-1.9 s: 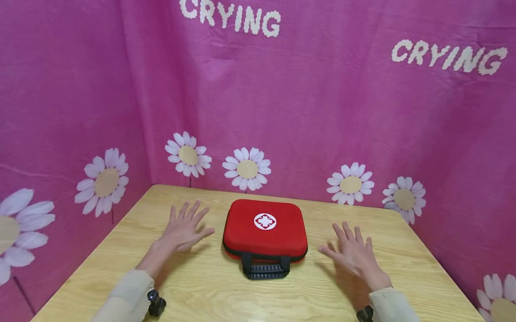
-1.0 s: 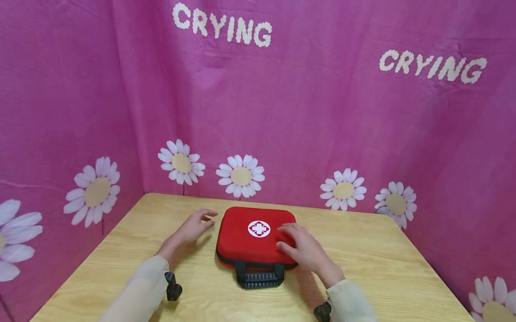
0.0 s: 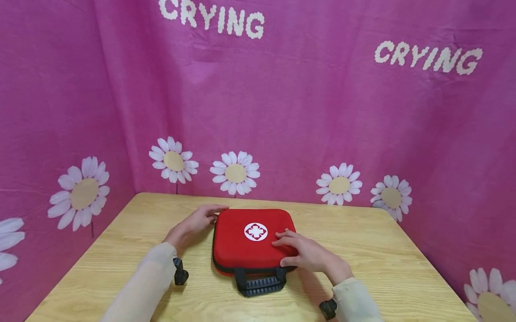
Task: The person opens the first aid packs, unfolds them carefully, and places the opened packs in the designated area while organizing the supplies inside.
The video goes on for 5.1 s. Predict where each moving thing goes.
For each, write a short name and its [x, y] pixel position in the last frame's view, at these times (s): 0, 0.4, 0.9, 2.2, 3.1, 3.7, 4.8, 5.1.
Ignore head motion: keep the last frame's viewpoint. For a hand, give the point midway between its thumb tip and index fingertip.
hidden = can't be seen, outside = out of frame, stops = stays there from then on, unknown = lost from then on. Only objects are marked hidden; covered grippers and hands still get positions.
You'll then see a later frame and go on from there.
red first aid case: [255, 241] [255, 242] [254, 242] [257, 243] [248, 256] [245, 264] [243, 245] [243, 245]
left hand: [227, 210] [228, 215] [233, 210] [235, 211] [238, 215] [256, 228] [257, 233] [259, 235]
right hand: [278, 250] [280, 251] [280, 251] [288, 216] [286, 228] [285, 237] [290, 242] [289, 241]

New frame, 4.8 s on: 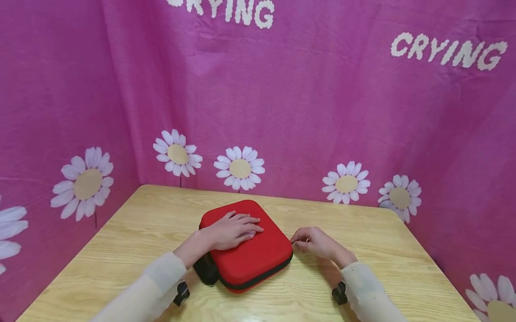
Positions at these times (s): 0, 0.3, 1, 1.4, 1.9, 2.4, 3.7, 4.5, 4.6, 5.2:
red first aid case: [246, 244] [246, 244] [247, 244] [246, 245] [246, 243] [246, 244] [245, 241] [246, 233] [246, 232] [245, 239]
right hand: [294, 242] [294, 241] [294, 249] [297, 247] [297, 248] [300, 255] [294, 252] [290, 261] [290, 261] [298, 250]

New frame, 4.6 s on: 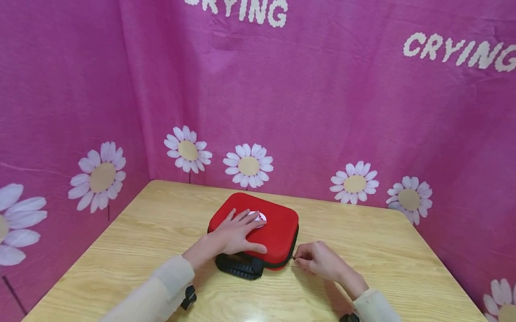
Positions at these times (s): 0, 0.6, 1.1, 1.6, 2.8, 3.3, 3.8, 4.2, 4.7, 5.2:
red first aid case: [255, 229] [253, 235] [253, 236] [254, 233] [248, 241] [248, 241] [249, 235] stops
right hand: [298, 259] [305, 248] [305, 252] [299, 259] [296, 256] [285, 267] [275, 268] [282, 265] [290, 256] [293, 252]

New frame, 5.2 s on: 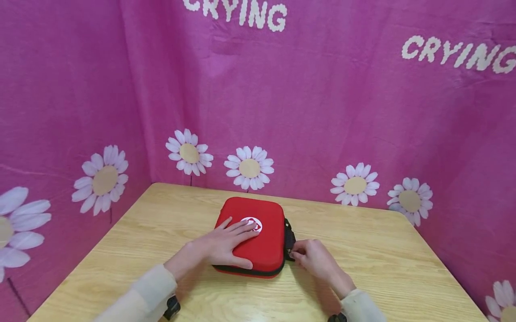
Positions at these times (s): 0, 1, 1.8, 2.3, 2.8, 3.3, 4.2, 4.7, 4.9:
right hand: [293, 253] [297, 259] [303, 250] [296, 259] [287, 267] [281, 274] [288, 267] [287, 268] [284, 269]

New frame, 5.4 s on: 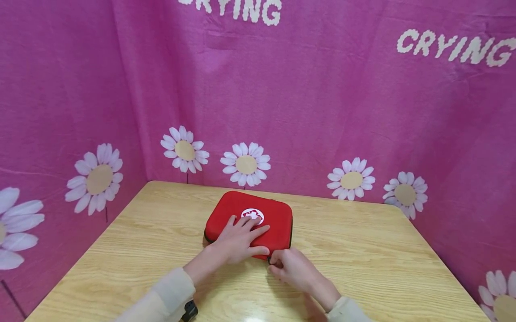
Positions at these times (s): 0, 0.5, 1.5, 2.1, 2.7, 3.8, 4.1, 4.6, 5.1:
left hand: [271, 235] [246, 218] [237, 229] [243, 242] [231, 212] [234, 221] [236, 226] [233, 232] [230, 235]
right hand: [272, 264] [283, 251] [287, 231] [300, 220] [276, 233] [286, 231] [275, 242] [281, 236] [255, 240]

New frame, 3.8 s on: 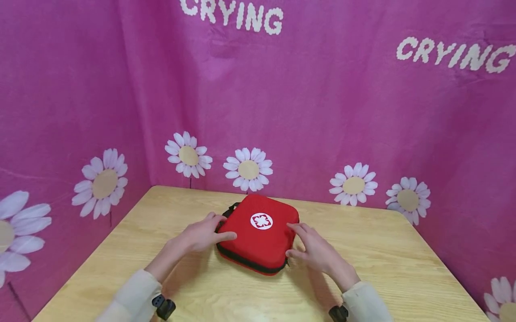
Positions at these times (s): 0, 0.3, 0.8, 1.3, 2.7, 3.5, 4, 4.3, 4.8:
left hand: [236, 225] [238, 230] [235, 236] [232, 239] stops
right hand: [288, 235] [277, 246] [283, 240] [257, 244] [247, 238] [248, 236] [248, 237] [248, 238] [254, 240]

